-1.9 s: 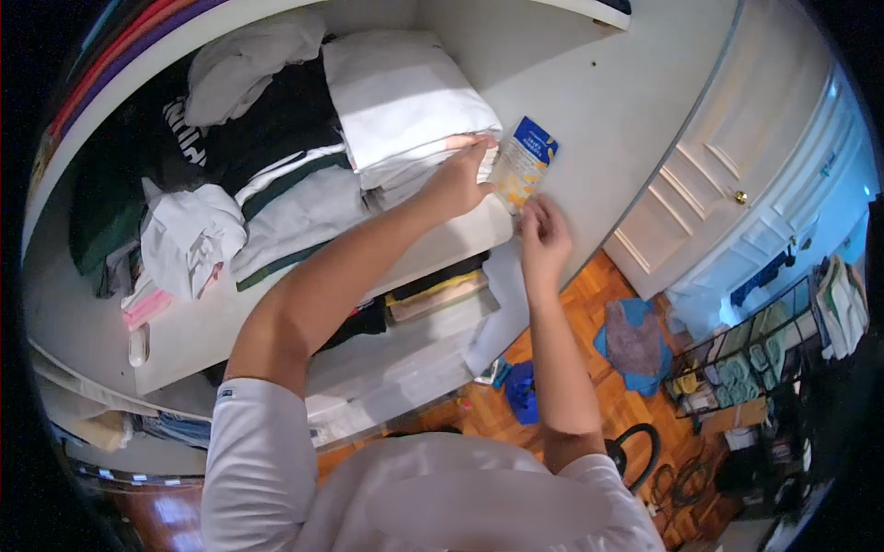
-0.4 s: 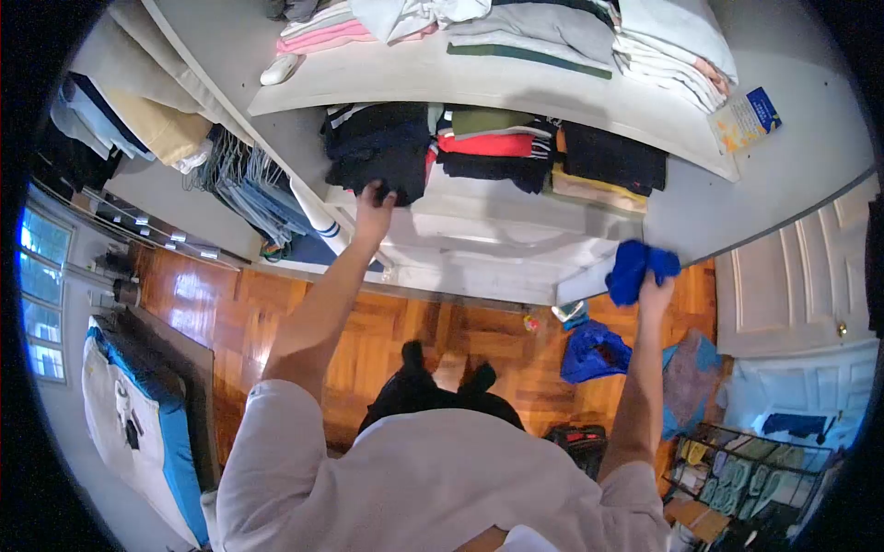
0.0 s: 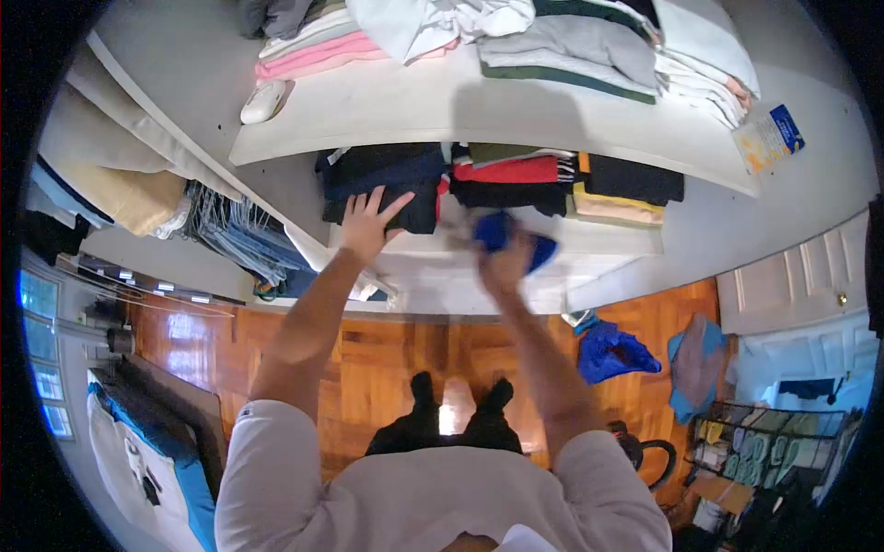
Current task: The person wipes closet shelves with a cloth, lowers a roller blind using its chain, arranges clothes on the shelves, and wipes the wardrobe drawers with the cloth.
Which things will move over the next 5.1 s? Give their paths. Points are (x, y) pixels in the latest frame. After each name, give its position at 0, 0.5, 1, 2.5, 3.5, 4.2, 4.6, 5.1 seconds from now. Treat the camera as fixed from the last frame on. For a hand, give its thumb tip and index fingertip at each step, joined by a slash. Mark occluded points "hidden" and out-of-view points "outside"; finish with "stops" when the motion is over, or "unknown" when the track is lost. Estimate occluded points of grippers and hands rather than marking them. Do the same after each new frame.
blue cleaning cloth: (508, 237) (505, 236) (526, 236) (646, 239) (709, 259) (407, 96) (485, 272) (407, 280)
left hand: (400, 231)/(413, 195) (381, 212)/(394, 174) (382, 214)/(399, 175) (606, 214)/(632, 217) (587, 253)/(589, 251) (291, 220)/(295, 219) (272, 219)/(282, 223) (390, 297)/(395, 292)
right hand: (482, 244)/(510, 219) (482, 242)/(500, 221) (494, 238)/(517, 217) (637, 242)/(646, 230) (723, 266)/(710, 256) (383, 132)/(387, 86) (500, 269)/(498, 245) (452, 263)/(436, 271)

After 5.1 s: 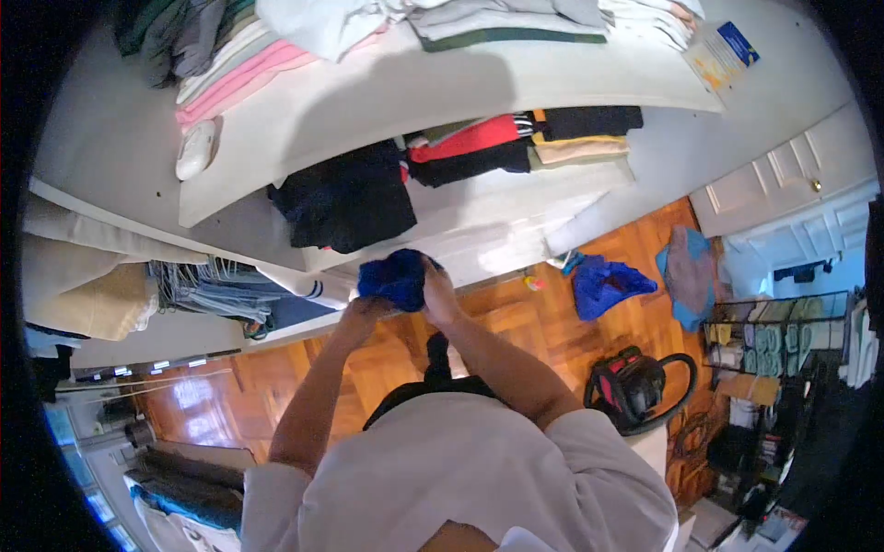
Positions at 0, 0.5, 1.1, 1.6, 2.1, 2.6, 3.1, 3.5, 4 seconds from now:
blue cleaning cloth: (395, 279) (657, 379) (615, 227) (615, 210) (612, 211) (446, 262) (316, 320) (447, 251) (473, 247)
white wardrobe drawer with light blue and dark clothes: (483, 235) (473, 229) (477, 240) (477, 249) (478, 252) stops
left hand: (384, 301)/(386, 294) (479, 246)/(464, 219) (489, 251)/(470, 230) (490, 265)/(472, 235) (478, 281)/(462, 247) (362, 313)/(328, 292) (306, 330)/(286, 318) (393, 306)/(361, 276) (408, 284)/(397, 252)
right hand: (435, 249)/(421, 261) (652, 377)/(648, 371) (598, 242)/(595, 246) (621, 215)/(625, 198) (614, 211)/(620, 202) (448, 274)/(457, 254) (311, 341)/(309, 330) (445, 284)/(447, 265) (480, 270)/(473, 252)

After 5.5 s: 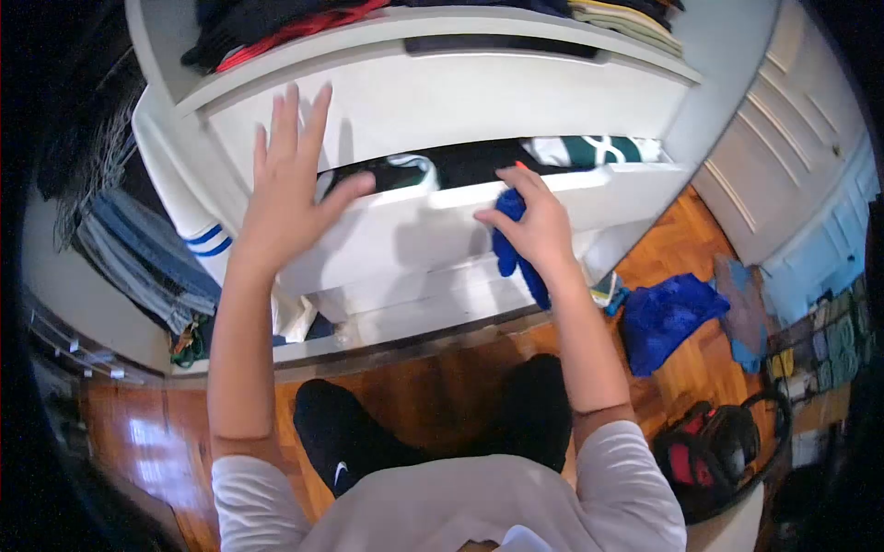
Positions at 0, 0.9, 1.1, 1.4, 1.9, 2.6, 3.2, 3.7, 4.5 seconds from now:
blue cleaning cloth: (515, 246) (493, 188) (594, 172) (605, 166) (621, 177) (284, 226) (566, 250) (488, 276) (477, 282)
white wardrobe drawer with black and green-white clothes: (477, 221) (495, 219) (496, 222) (501, 215) (493, 208) (421, 225) (429, 225) (447, 184) (466, 178)
white wardrobe drawer with white, black and green clothes: hidden hidden hidden hidden hidden (386, 291) (386, 291) (386, 291) (480, 256)
left hand: (365, 188)/(335, 93) (395, 210)/(372, 196) (393, 210)/(372, 197) (387, 206)/(372, 195) (385, 204)/(371, 195) (218, 271)/(221, 238) (386, 265)/(310, 216) (414, 208)/(380, 159) (409, 210)/(386, 160)
right hand: (486, 208)/(511, 173) (511, 200)/(503, 182) (590, 187)/(588, 171) (618, 173)/(616, 160) (647, 173)/(640, 162) (242, 262)/(242, 239) (595, 211)/(583, 212) (489, 227)/(497, 228) (447, 243)/(472, 208)

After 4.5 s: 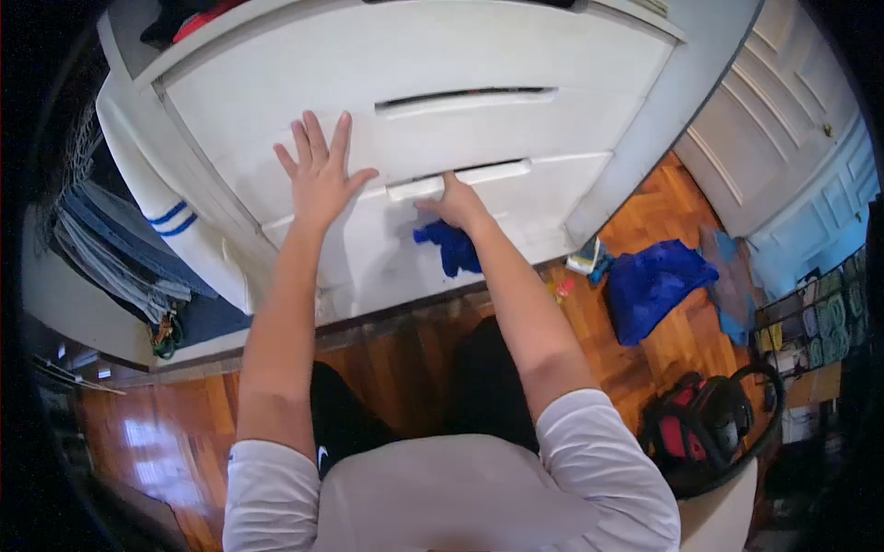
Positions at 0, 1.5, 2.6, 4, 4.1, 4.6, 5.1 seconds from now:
blue cleaning cloth: (450, 246) (472, 237) (624, 213) (381, 264) (372, 267) (345, 351) (462, 293)
white wardrobe drawer with white, black and green clothes: (442, 207) (466, 228) (494, 253) (438, 262) (438, 262) (438, 262) (447, 251)
left hand: (374, 171)/(346, 117) (441, 176)/(426, 204) (479, 242)/(472, 239) (223, 302)/(231, 263) (219, 304)/(232, 261) (252, 320)/(230, 298) (412, 267)/(403, 231)
right hand: (418, 205)/(443, 168) (462, 168)/(475, 191) (624, 210)/(631, 199) (357, 277)/(355, 257) (340, 288)/(335, 268) (355, 318)/(350, 321) (466, 251)/(474, 262)

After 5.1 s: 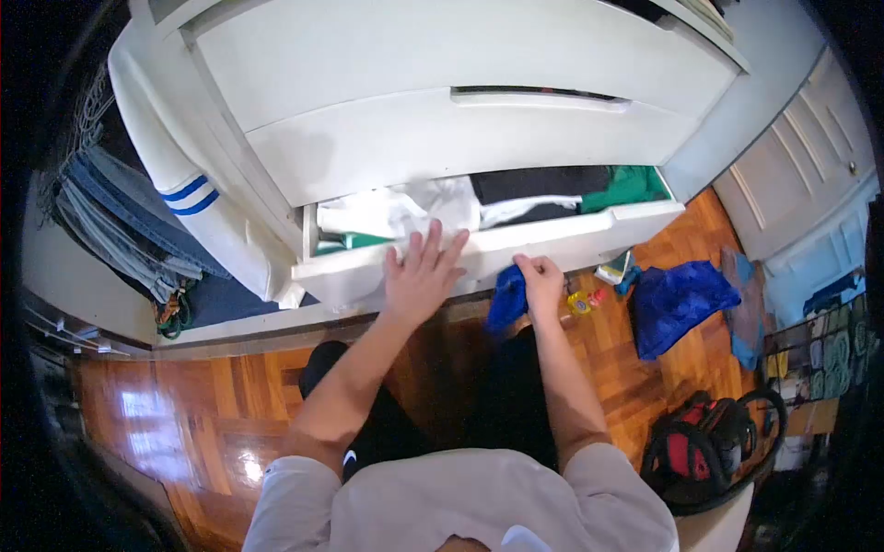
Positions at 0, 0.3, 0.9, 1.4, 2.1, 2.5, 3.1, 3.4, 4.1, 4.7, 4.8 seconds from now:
blue cleaning cloth: (507, 298) (500, 275) (497, 284) (528, 284) (482, 279) (579, 251) (621, 242) (617, 245) (429, 291) (417, 293) (402, 295)
white wardrobe drawer with white, black and green clothes: (497, 254) (480, 206) stops
white wardrobe drawer with green, grey and red clothes: hidden (473, 250) (487, 249) (495, 281) (499, 279) (503, 275) (499, 270) (490, 270) (463, 281) stops
left hand: (462, 268)/(461, 230) (450, 219)/(447, 174) (447, 216)/(453, 171) (434, 278)/(424, 238) (451, 262)/(441, 237) (469, 267)/(465, 240) (474, 267)/(464, 236) (471, 267)/(457, 233) (443, 311)/(429, 280) (424, 292)/(423, 272) (397, 296)/(394, 277)
right hand: (516, 255)/(522, 267) (492, 238)/(502, 242) (473, 251)/(482, 230) (528, 261)/(530, 253) (483, 291)/(477, 266) (597, 249)/(592, 235) (599, 239)/(613, 230) (612, 237)/(622, 229) (470, 268)/(465, 262) (469, 272)/(468, 258) (466, 276)/(465, 260)

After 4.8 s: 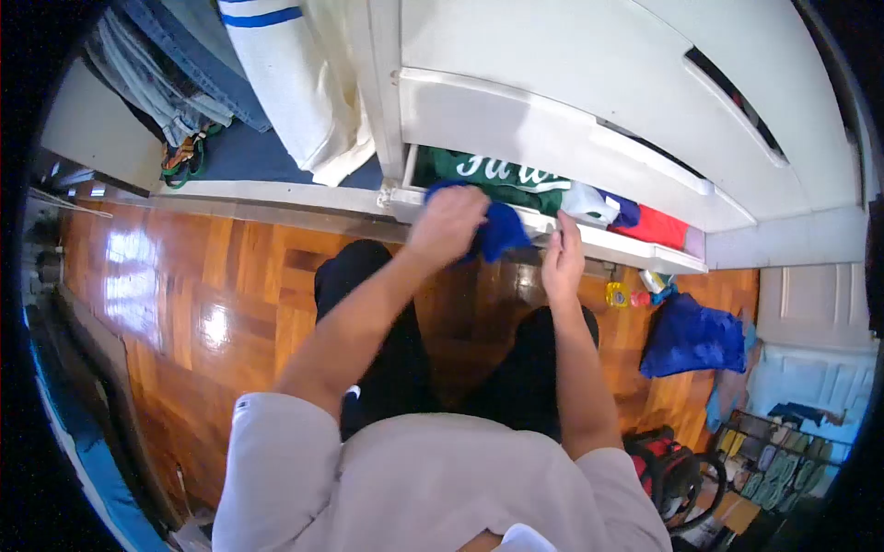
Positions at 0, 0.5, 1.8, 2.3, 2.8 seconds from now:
blue cleaning cloth: (483, 224) (458, 216) (513, 245) (574, 250) (576, 204)
white wardrobe drawer with green, grey and red clothes: (552, 233) (561, 237) (578, 241) (578, 234) (587, 213)
left hand: (476, 221)/(482, 199) (511, 224)/(511, 205) (497, 224)/(512, 183) (484, 214)/(499, 166) (497, 167)/(498, 133)
right hand: (559, 231)/(563, 213) (554, 235)/(559, 215) (570, 246)/(561, 237) (593, 247)/(602, 250) (593, 200)/(598, 203)

